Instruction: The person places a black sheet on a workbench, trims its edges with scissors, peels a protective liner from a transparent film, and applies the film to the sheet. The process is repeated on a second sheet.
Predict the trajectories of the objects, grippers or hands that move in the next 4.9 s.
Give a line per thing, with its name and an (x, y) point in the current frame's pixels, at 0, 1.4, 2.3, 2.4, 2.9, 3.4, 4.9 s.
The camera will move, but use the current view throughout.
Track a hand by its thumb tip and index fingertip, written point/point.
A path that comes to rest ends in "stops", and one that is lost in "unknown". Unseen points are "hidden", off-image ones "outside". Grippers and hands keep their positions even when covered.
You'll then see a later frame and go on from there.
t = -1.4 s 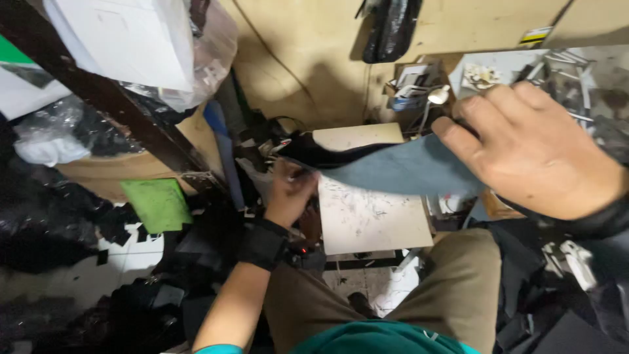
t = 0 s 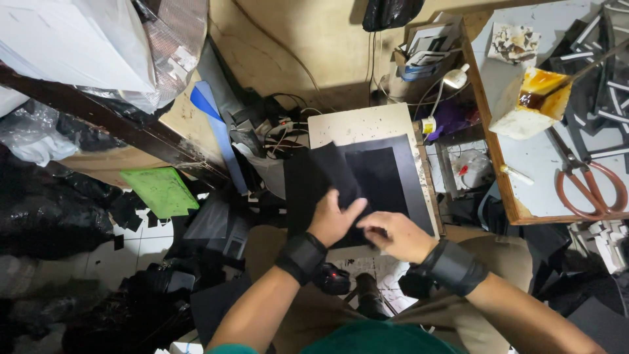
left hand: (361, 202)/(346, 197) (320, 209)/(320, 196) (373, 215)/(369, 214) (378, 218)/(372, 217) (368, 220)/(367, 219) (367, 215)/(371, 215) (374, 214)/(364, 216)
right hand: (367, 237)/(364, 233) (439, 218)/(439, 204) (558, 195)/(565, 183) (556, 192)/(564, 180) (552, 194)/(566, 175) (553, 192)/(562, 176) (558, 192)/(568, 176)

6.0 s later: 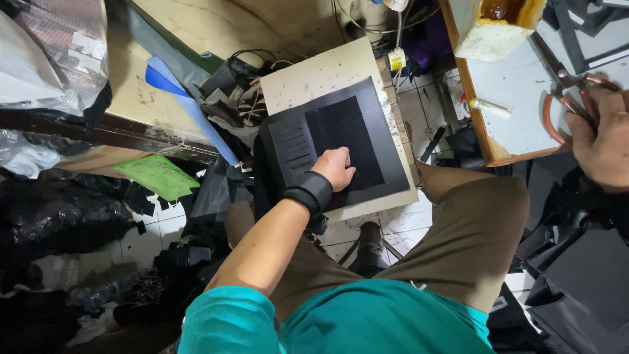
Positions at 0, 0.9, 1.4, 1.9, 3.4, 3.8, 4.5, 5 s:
scissors with reddish-brown handles: (571, 88) (578, 90) (540, 166) (505, 236) (392, 207) (391, 208) (408, 196) (411, 202)
left hand: (353, 168)/(346, 165) (363, 199)/(348, 171) (350, 199)/(352, 184) (351, 187)/(340, 190) (350, 194)/(345, 191) (350, 190)/(345, 194) (354, 196)/(354, 193) (358, 184)/(360, 185)

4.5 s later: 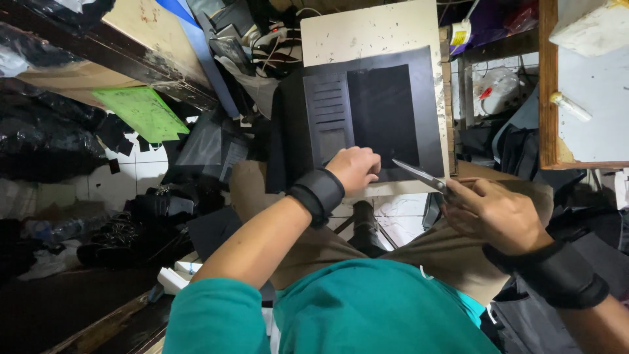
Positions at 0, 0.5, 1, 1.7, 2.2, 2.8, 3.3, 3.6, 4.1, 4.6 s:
scissors with reddish-brown handles: (444, 188) (447, 194) (433, 193) (428, 120) (418, 89) (411, 90) (423, 95) (423, 95) (418, 94) (414, 98)
left hand: (374, 178)/(374, 175) (377, 165)/(378, 167) (378, 165)/(375, 169) (359, 82)/(358, 76) (377, 68)/(373, 75) (369, 82)/(370, 82) (375, 82)/(374, 76) (376, 91)/(375, 85) (377, 84)/(372, 84) (376, 86)/(370, 86)
right hand: (451, 217)/(448, 180) (450, 218)/(447, 186) (434, 220)/(432, 192) (425, 157)/(428, 122) (414, 139)/(417, 104) (408, 136)/(410, 103) (422, 140)/(426, 107) (418, 141)/(421, 110) (409, 137)/(414, 109) (406, 138)/(411, 110)

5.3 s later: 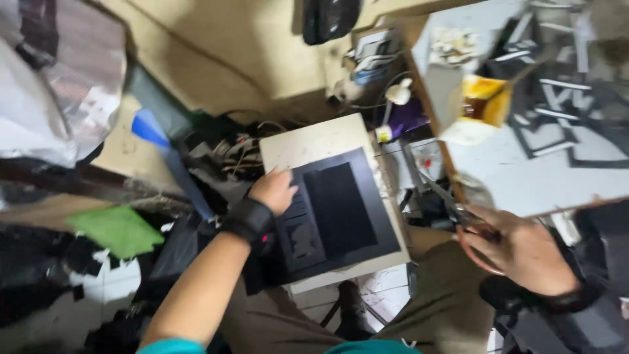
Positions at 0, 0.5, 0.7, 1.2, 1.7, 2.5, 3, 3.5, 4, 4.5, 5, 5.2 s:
scissors with reddish-brown handles: (464, 218) (518, 179) (516, 173) stops
small white glue applicator stick: (470, 187) (470, 187) (470, 187) (476, 178) (523, 112) (477, 104) (490, 108) (356, 171) (347, 165) (347, 167) (355, 201) (356, 215)
left hand: (297, 188)/(288, 184) (301, 227)/(283, 207) (297, 228)/(276, 206) (291, 232)/(274, 212) (347, 232)/(359, 212) (327, 224)/(339, 220) (345, 225)/(337, 209) (327, 221)/(332, 207) (321, 220)/(331, 207) stops
right hand: (467, 237)/(466, 214) (510, 192)/(522, 160) (510, 187)/(520, 158) (485, 184)/(491, 176) (523, 131)/(533, 127) (497, 106)/(481, 110) (506, 96)/(500, 95) (362, 166)/(361, 166) (352, 161)/(352, 161) (351, 163)/(353, 165) (360, 198)/(363, 200) (363, 211)/(365, 215)

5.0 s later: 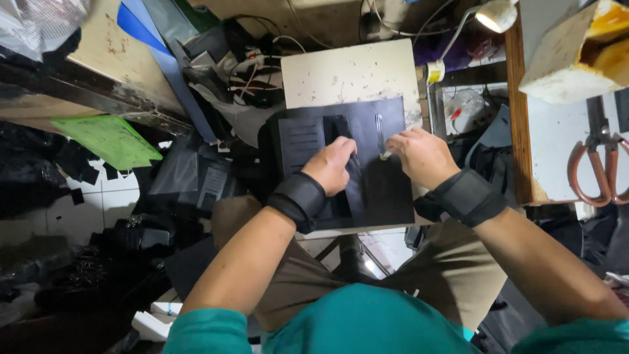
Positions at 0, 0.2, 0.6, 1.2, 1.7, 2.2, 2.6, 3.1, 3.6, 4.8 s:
small white glue applicator stick: (388, 153) (387, 171) (388, 198) (406, 213) (480, 199) (523, 181) (529, 182) (527, 171) (530, 162) (537, 162)
left hand: (340, 167)/(353, 156) (340, 167)/(353, 154) (340, 166)/(352, 151) (358, 163)/(364, 120) (364, 177)/(361, 132) (371, 194)/(369, 129) (373, 202)/(373, 128) (379, 211)/(385, 124) (383, 213)/(394, 125) (290, 162)/(270, 155)
right hand: (391, 149)/(393, 151) (393, 165)/(394, 170) (398, 196)/(393, 197) (418, 209)/(410, 207) (497, 199)/(483, 188) (536, 189)/(529, 171) (543, 188)/(537, 175) (537, 179)/(536, 167) (532, 174)/(538, 169) (459, 192)/(463, 179)

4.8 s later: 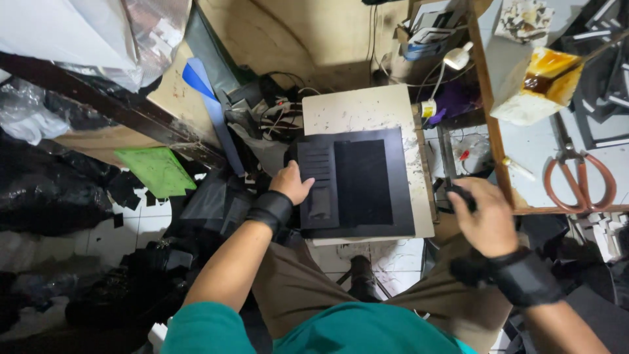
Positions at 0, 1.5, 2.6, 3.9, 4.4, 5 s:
black sheet with card slots and fabric panel: (347, 186) (376, 157) (374, 152) stops
left hand: (312, 179)/(295, 173) (383, 123)/(401, 108) (342, 174)/(345, 164) (339, 170)/(343, 161) (337, 169)/(340, 159) (334, 173)/(336, 157)
right hand: (453, 193)/(456, 182) (402, 227)/(401, 221) (363, 228)/(356, 186) (360, 210)/(352, 172) (400, 191)/(416, 162) (421, 185)/(415, 167)

